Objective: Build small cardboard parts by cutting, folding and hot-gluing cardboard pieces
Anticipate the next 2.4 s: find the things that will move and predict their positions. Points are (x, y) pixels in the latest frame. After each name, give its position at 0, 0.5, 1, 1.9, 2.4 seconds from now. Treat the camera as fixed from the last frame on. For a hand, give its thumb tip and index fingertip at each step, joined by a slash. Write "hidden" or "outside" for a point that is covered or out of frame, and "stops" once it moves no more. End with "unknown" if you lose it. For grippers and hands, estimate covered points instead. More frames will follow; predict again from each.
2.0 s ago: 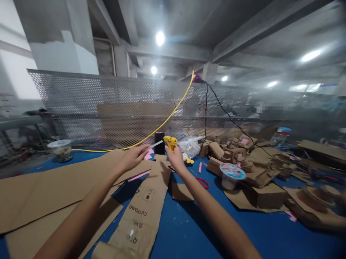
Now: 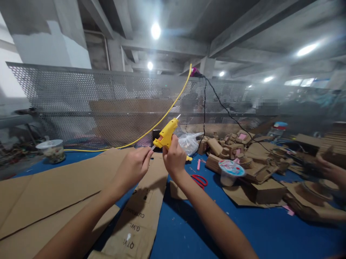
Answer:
yellow hot glue gun: (167, 134) (164, 134) (203, 149) (199, 156) (194, 163)
long translucent glue stick: (138, 165) (133, 173) (261, 179) (250, 173) (239, 167)
folded printed cardboard strip: (141, 209) (141, 209) (144, 210) (146, 124) (144, 123)
left hand: (152, 152)/(152, 159) (152, 148)/(153, 160) outside (155, 158)/(145, 148) (152, 159)/(146, 149)
right hand: (165, 145)/(169, 135) (165, 147)/(167, 135) (195, 153)/(200, 161) unknown

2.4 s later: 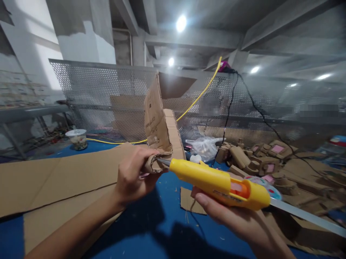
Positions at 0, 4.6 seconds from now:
folded printed cardboard strip: (159, 122) (182, 142)
left hand: (165, 166)/(160, 154) (169, 185)/(182, 163)

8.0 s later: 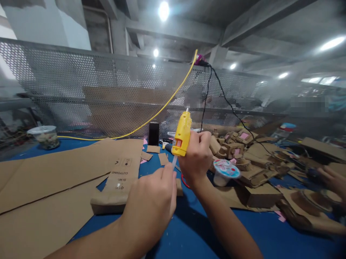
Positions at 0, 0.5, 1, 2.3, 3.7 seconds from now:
yellow hot glue gun: (183, 135) (185, 133) (188, 134) (174, 138) (171, 144)
long translucent glue stick: (164, 191) (150, 202) (157, 204) (168, 206) (206, 141)
folded printed cardboard strip: (121, 176) (121, 176) (121, 176) (121, 176) (136, 159)
left hand: (171, 173)/(171, 177) (178, 164)/(179, 179) (186, 166)/(185, 179) (179, 160)/(181, 171) (130, 205)/(125, 181)
right hand: (183, 137)/(183, 140) (185, 134)/(184, 140) (187, 138)/(183, 142) (177, 142)/(172, 145) (163, 149)/(162, 160)

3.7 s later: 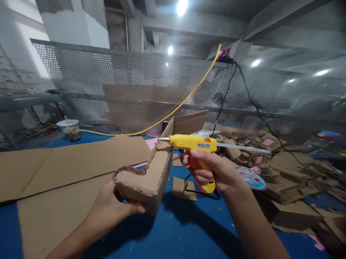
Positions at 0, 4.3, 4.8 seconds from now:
folded printed cardboard strip: (158, 160) (156, 167) (149, 165)
left hand: (149, 205)/(143, 180) (141, 203)/(143, 196) (147, 209)/(143, 197)

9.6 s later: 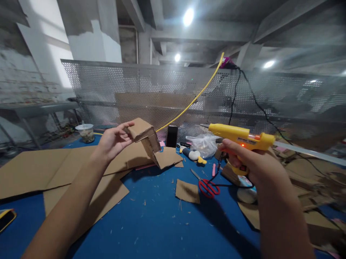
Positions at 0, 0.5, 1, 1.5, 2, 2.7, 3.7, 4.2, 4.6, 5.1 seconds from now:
yellow hot glue gun: hidden (236, 139) (221, 137) (205, 135) (195, 133) (197, 134) (197, 134) (195, 135) (190, 137) (187, 139)
long translucent glue stick: hidden (296, 149) (268, 146) (241, 143) (234, 143) (242, 144) (240, 142) (239, 143) (236, 143) (236, 144)
folded printed cardboard strip: (151, 144) (149, 145) (161, 146) (160, 152) (162, 155) (162, 155) (163, 156) (164, 158) stops
left hand: (131, 134)/(134, 125) (141, 135)/(139, 125) (147, 126)/(149, 116) (150, 130)/(150, 122) (153, 133)/(154, 126) (153, 132)/(153, 125) (156, 134)/(155, 126) (157, 134)/(157, 127) stops

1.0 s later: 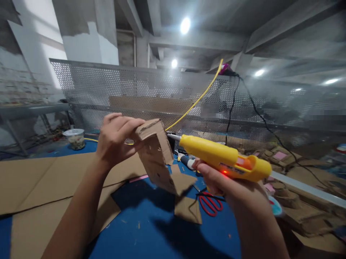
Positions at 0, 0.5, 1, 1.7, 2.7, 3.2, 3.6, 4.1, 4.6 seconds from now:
yellow hot glue gun: (232, 156) (214, 153) (200, 149) (202, 149) (202, 149) (199, 151) (194, 153) (190, 156) (187, 154)
long translucent glue stick: (299, 174) (265, 170) (253, 167) (261, 167) (259, 166) (258, 166) (256, 168) (255, 170) (251, 165)
folded printed cardboard strip: (159, 162) (158, 170) (160, 175) (160, 174) (161, 176) (162, 178) (163, 180) stops
left hand: (143, 138)/(145, 126) (146, 142)/(147, 134) (150, 146)/(151, 137) (150, 144)/(150, 137) (153, 147)/(152, 138) (155, 147)/(154, 140) (157, 148)/(155, 141) stops

